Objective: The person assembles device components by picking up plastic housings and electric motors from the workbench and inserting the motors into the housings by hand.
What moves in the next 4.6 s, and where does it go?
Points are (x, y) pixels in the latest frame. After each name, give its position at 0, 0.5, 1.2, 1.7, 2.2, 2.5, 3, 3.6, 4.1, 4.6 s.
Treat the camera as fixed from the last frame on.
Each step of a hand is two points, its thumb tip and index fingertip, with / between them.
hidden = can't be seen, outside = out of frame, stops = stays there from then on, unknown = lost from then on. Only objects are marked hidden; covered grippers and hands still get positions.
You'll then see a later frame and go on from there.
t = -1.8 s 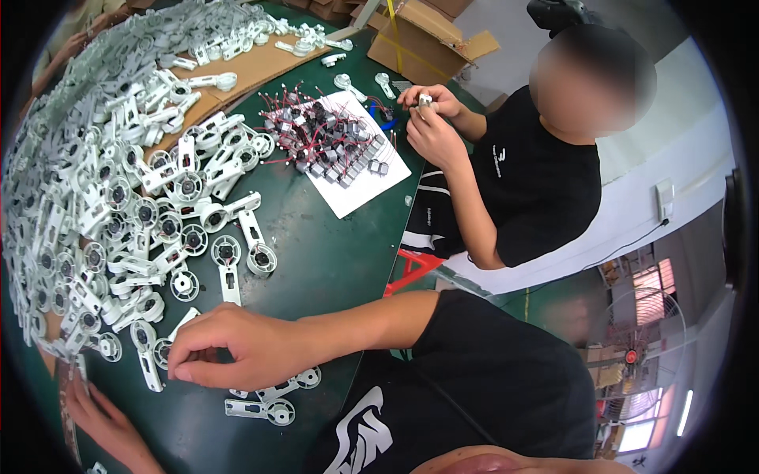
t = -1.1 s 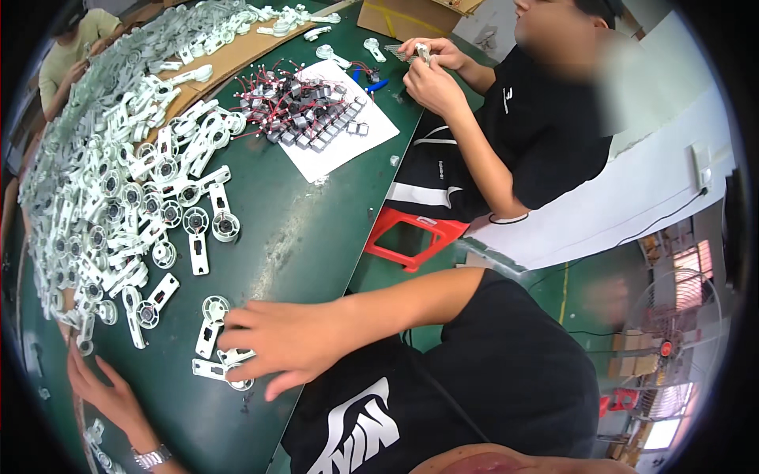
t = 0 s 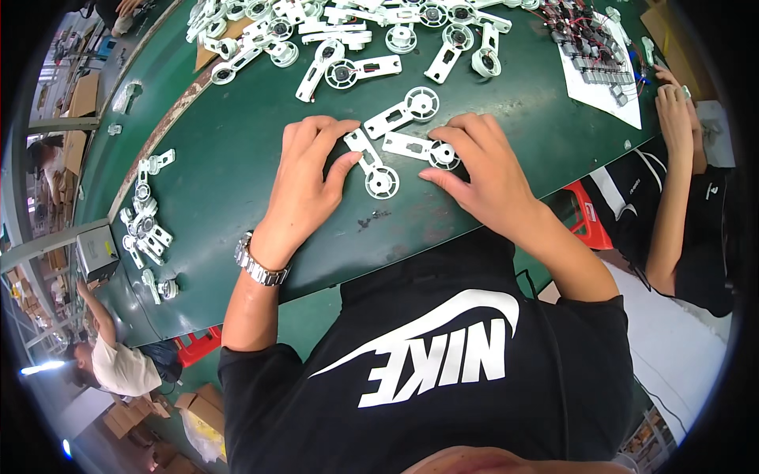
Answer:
white plastic fan housing: (421, 149) (392, 125) (300, 74) (299, 82) (293, 82) (299, 81) (294, 79) (286, 83) (296, 86) (306, 85)
small electric motor with wires: hidden hidden hidden (623, 99) (625, 80) (627, 66) (628, 36) (352, 69) hidden hidden
left hand: (353, 155)/(355, 125) (391, 139)/(401, 115) (295, 77)/(309, 55) (291, 90)/(306, 68) (283, 90)/(306, 69) (293, 90)/(310, 72) (284, 92)/(299, 71) (283, 92)/(294, 87) (290, 92)/(300, 83) (300, 93)/(310, 85)
right hand: (435, 173)/(438, 137) (405, 164)/(405, 129) (615, 51)/(616, 45) (611, 98)/(622, 92) (645, 72)/(638, 64) (637, 28)/(628, 20) (632, 18)/(615, 6) (334, 80)/(326, 74) (353, 87)/(347, 78) (357, 90)/(359, 84)

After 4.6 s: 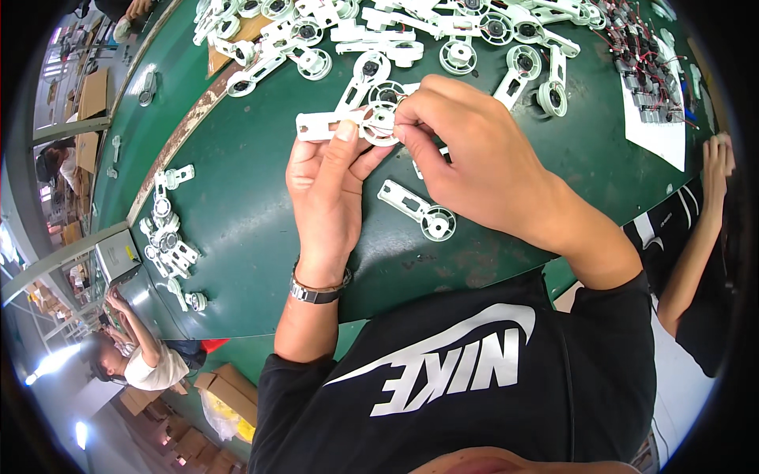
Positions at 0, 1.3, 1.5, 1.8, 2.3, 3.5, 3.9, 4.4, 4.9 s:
white plastic fan housing: (349, 126) (350, 131) (346, 132) (350, 131) (346, 132) (353, 117) (310, 121) (313, 98) (291, 110)
small electric motor with wires: hidden (406, 126) (384, 128) (388, 121) (385, 122) (390, 112) (357, 113) (344, 97) (324, 100)
left hand: (339, 127)/(349, 113) (362, 139)/(354, 125) (360, 139)/(354, 126) (367, 139)/(354, 124) (360, 138)/(353, 125) (357, 129)/(343, 114) (302, 127)/(294, 121) (316, 103)/(314, 87) (293, 122)/(289, 105)
right hand: (409, 129)/(413, 125) (411, 136)/(393, 100) (402, 139)/(389, 116) (414, 131)/(404, 111) (406, 134)/(392, 109) (366, 112)/(367, 97) unknown

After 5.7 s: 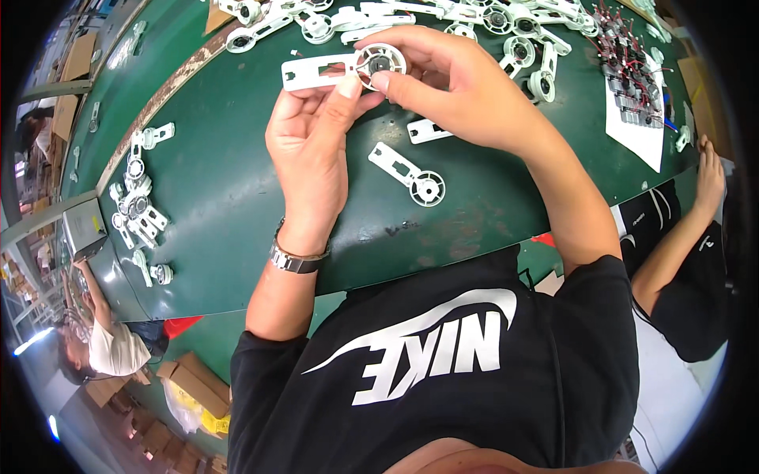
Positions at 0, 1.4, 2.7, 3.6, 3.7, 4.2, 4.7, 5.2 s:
white plastic fan housing: (407, 173) (369, 104) (361, 107) (365, 107) (371, 103) (358, 98) stops
left hand: (347, 84)/(344, 68) (372, 106)/(370, 96) (347, 90)/(362, 88) (349, 91)/(367, 87) (354, 87)/(373, 84) (349, 83)/(358, 78) (357, 87)/(361, 83) (355, 87)/(359, 82)
right hand: (382, 80)/(364, 59) (618, 46)/(610, 33) (594, 72)/(613, 87) (618, 82)/(603, 87) (584, 81)/(568, 87) (416, 116)/(433, 116) (411, 128)/(415, 119) (408, 129)/(402, 106)

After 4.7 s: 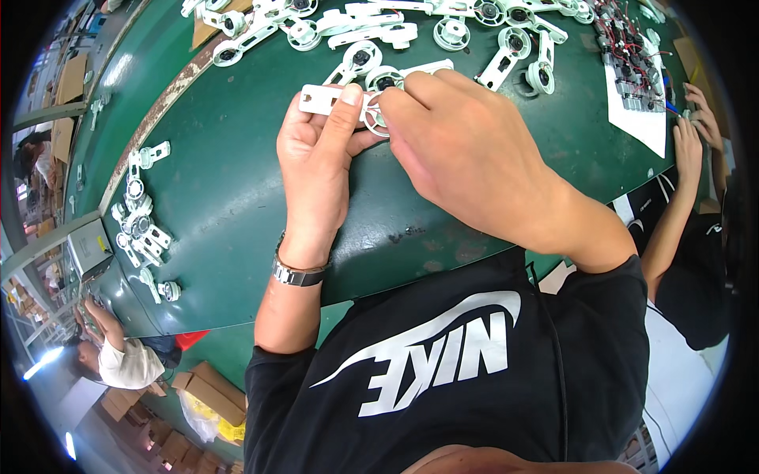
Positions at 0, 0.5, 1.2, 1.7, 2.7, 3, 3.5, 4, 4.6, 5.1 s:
small electric motor with wires: hidden hidden (404, 102) (381, 103) (374, 104) (373, 100) (375, 99) (387, 104) (373, 92) (388, 91)
left hand: (347, 92)/(352, 86) (345, 92)/(350, 86) (336, 88)/(339, 88) (336, 90)/(313, 61) (341, 92)/(305, 63) (338, 95)/(300, 64) (333, 99)/(296, 66) (364, 112)/(316, 67) (337, 100)/(312, 69) (356, 108)/(335, 76)
right hand: (407, 130)/(410, 121) (403, 131)/(396, 107) (398, 121)/(385, 79) (380, 120)/(367, 87) (386, 117)/(384, 93) (387, 108)/(390, 93) (383, 119)/(380, 90) (389, 111)/(385, 90) (387, 94)/(366, 75) (386, 107)/(375, 77)

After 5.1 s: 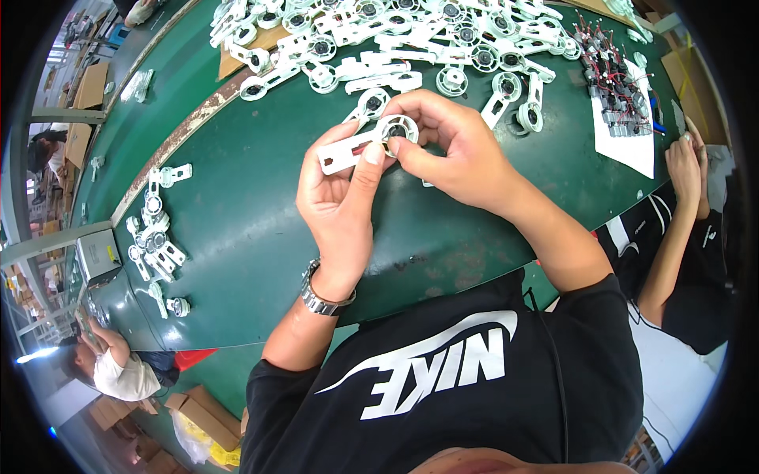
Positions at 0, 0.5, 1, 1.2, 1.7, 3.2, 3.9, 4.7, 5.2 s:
white plastic fan housing: (368, 145) (392, 35) hidden hidden hidden hidden hidden hidden hidden
white plastic fan housing: hidden hidden hidden hidden hidden (361, 134) (363, 122) (350, 131) (350, 107)
small electric motor with wires: (396, 134) (426, 38) hidden hidden hidden hidden hidden hidden hidden
left hand: (370, 149)/(352, 119) (340, 133)/(333, 114) (384, 154)/(384, 147) (380, 150)/(380, 145) (368, 145)/(368, 138) (364, 130)/(366, 117) (355, 119)/(362, 106) (343, 128)/(353, 115) (338, 99)/(360, 85)
right hand: (395, 148)/(385, 121) (420, 34)/(428, 13) (538, 52)/(540, 44) (560, 89)/(562, 86) outside (622, 102)/(620, 93) (593, 16)/(594, 16) (604, 13)/(604, 16) (516, 26)/(511, 29)

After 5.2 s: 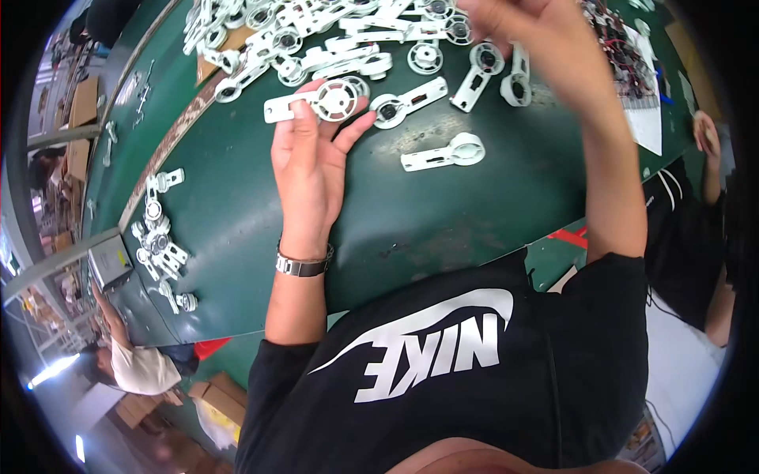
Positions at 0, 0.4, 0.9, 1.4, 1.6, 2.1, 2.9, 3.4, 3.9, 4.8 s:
white plastic fan housing: (312, 105) (320, 115) (330, 118) (340, 122) (344, 130) (346, 130) (346, 133) (353, 135) (368, 147) (360, 142)
small electric motor with wires: hidden (416, 107) (409, 112) (403, 116) (394, 123) (386, 121) (379, 118) (380, 118) (396, 130) (388, 123)
left hand: (295, 101)/(322, 80) (301, 114)/(334, 91) (329, 123)/(347, 96) (345, 127)/(340, 105) (362, 138)/(345, 115) (369, 138)/(331, 107) (368, 144)/(337, 118) (371, 146)/(339, 119) (390, 156)/(360, 130) (385, 153)/(338, 120)
right hand: outside (375, 110)/(380, 101) (383, 123)/(386, 120) (405, 129)/(382, 93) (404, 134)/(385, 106) (404, 128)/(396, 113) (397, 130)/(381, 111) (390, 130)/(377, 99) (398, 130)/(379, 116) (385, 133)/(372, 112)

